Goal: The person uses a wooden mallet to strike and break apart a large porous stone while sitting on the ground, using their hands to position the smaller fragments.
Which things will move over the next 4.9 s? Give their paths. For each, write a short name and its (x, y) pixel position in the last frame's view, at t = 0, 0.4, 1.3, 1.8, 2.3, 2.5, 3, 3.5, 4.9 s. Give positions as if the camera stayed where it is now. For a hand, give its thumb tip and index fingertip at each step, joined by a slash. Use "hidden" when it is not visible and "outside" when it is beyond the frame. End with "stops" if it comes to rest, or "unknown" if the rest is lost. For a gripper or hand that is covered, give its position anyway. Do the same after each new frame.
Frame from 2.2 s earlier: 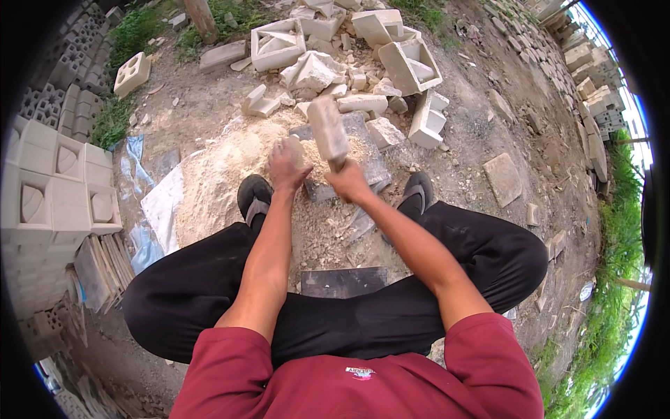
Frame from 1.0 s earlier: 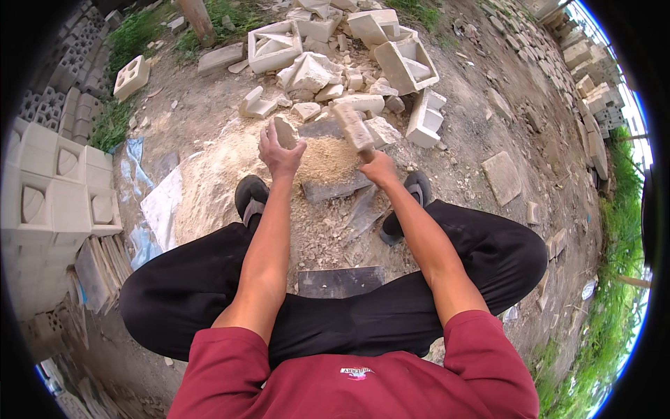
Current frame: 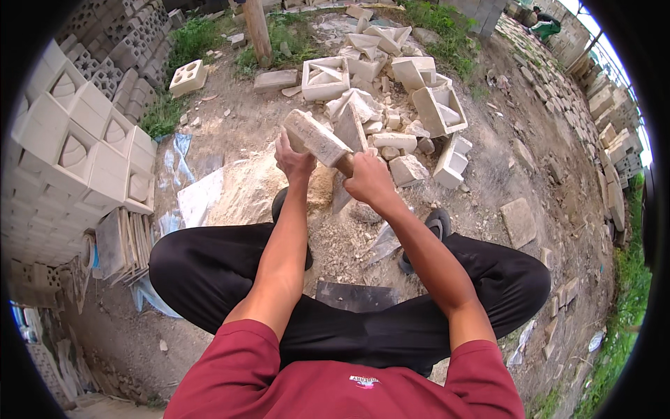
wooden mallet: (317, 139) (368, 124) (373, 163) (396, 172) (389, 161) (382, 175) (387, 172) (382, 165) (388, 157)
porous beige stone chunk: (294, 140) (323, 149) (293, 136) (370, 178) (364, 184) (365, 184) (369, 185) (361, 183) (357, 191)
flat gray slab: (349, 147) (360, 170) (367, 177) stops
left hand: (316, 145)/(283, 129) (336, 161)/(311, 134) (310, 144)/(279, 127) (370, 201)/(372, 163) (364, 185)/(353, 169) (364, 181)/(356, 169) (359, 177)/(358, 168) (356, 176)/(354, 172) (353, 174)/(353, 171)
right hand: (356, 177)/(358, 164) (386, 168)/(392, 163) (373, 200)/(379, 205) (385, 203)/(389, 211) (379, 194)/(382, 201) (376, 202)/(380, 207) (374, 201)/(377, 205) (374, 197)/(377, 201) (374, 192)/(377, 198)

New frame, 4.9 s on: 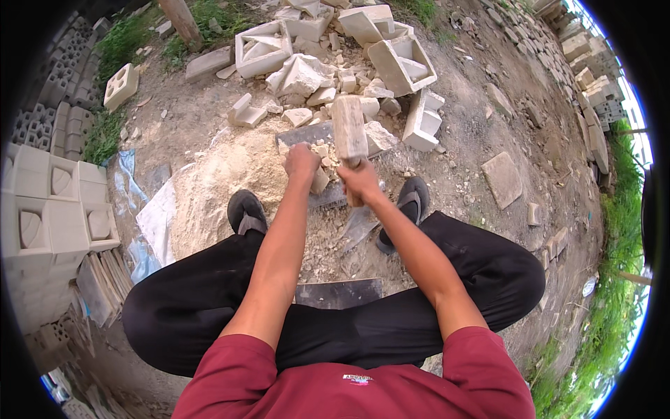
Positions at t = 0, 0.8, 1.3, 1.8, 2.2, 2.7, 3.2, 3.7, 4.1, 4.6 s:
wooden mallet: (350, 129) (342, 130) (349, 141) (349, 143) (336, 136) (342, 142) (337, 152) (347, 132) (349, 145) (338, 150)
porous beige stone chunk: (318, 177) (316, 180) (307, 168) (273, 171) (273, 171) (273, 171) (273, 171) (299, 168) stops
left hand: (312, 155)/(311, 150) (318, 157)/(306, 147) (317, 178)/(291, 146) (323, 164)/(322, 146) (310, 161)/(302, 147) (312, 161)/(305, 149) (310, 162)/(307, 142) (294, 149)/(283, 130) (289, 150)/(276, 133) (288, 147)/(273, 135)
right hand: (339, 173)/(343, 178) (338, 170)/(344, 174) (345, 178)/(351, 183) (347, 179)/(350, 182) (330, 179)/(335, 181) (333, 184)/(340, 183) (333, 183)/(340, 185) (341, 168)/(345, 170) (336, 180)/(343, 185) (329, 188)/(334, 190)

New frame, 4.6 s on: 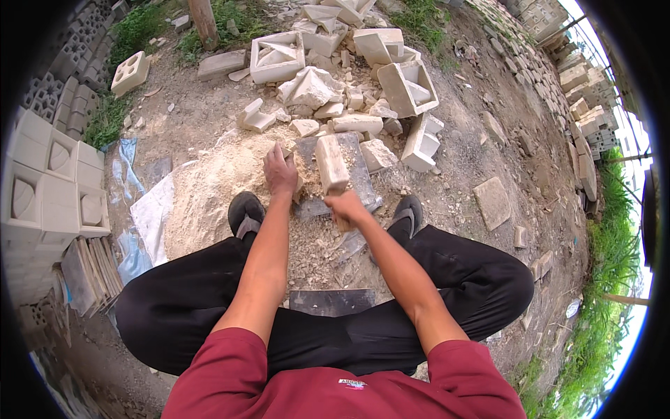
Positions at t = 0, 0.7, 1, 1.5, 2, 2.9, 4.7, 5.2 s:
wooden mallet: (332, 164) (357, 138) (346, 141) (330, 136) (322, 152) (341, 135) (334, 159) (327, 162)
right hand: (322, 201)/(326, 203) (348, 179)/(352, 182) (336, 176)/(340, 183) (326, 180)/(330, 185) (314, 192)/(321, 193) (329, 181)/(337, 180) (329, 192)/(337, 192) (328, 193)/(335, 195)

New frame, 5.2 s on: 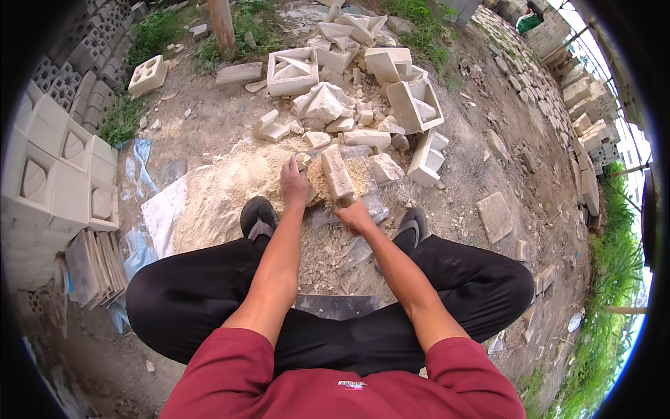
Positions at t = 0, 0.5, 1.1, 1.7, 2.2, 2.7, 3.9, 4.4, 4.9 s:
wooden mallet: (337, 174) (334, 175) (328, 154) (359, 166) (357, 173) (366, 171) (360, 162) (363, 158) (361, 168)
porous beige stone chunk: (309, 188) (311, 190) (300, 196) (308, 193) (305, 193) (311, 192) (301, 187) (296, 195) (305, 193)
right hand: (336, 204)/(343, 206) (329, 211)/(334, 215) (325, 194)/(330, 200) (347, 201)/(353, 204) (354, 202)/(362, 207) (351, 204)/(358, 211) (342, 200)/(344, 207) (346, 198)/(350, 205) (347, 203)/(352, 208)

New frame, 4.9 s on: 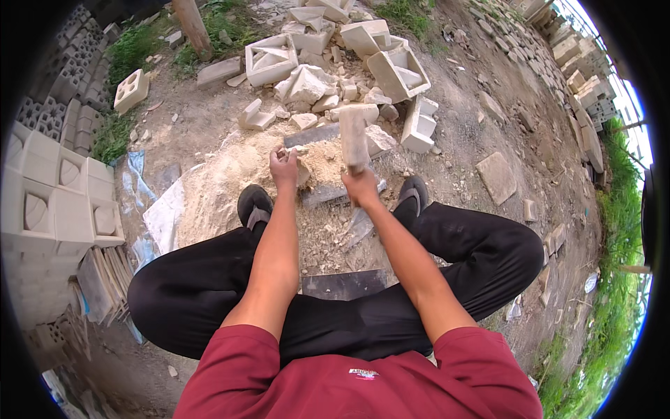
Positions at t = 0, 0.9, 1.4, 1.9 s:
wooden mallet: (354, 139) (336, 133) (336, 145) (320, 150)
right hand: (345, 177)/(351, 181) (334, 174)/(342, 173) (336, 176)/(345, 177) (327, 185)/(335, 181)

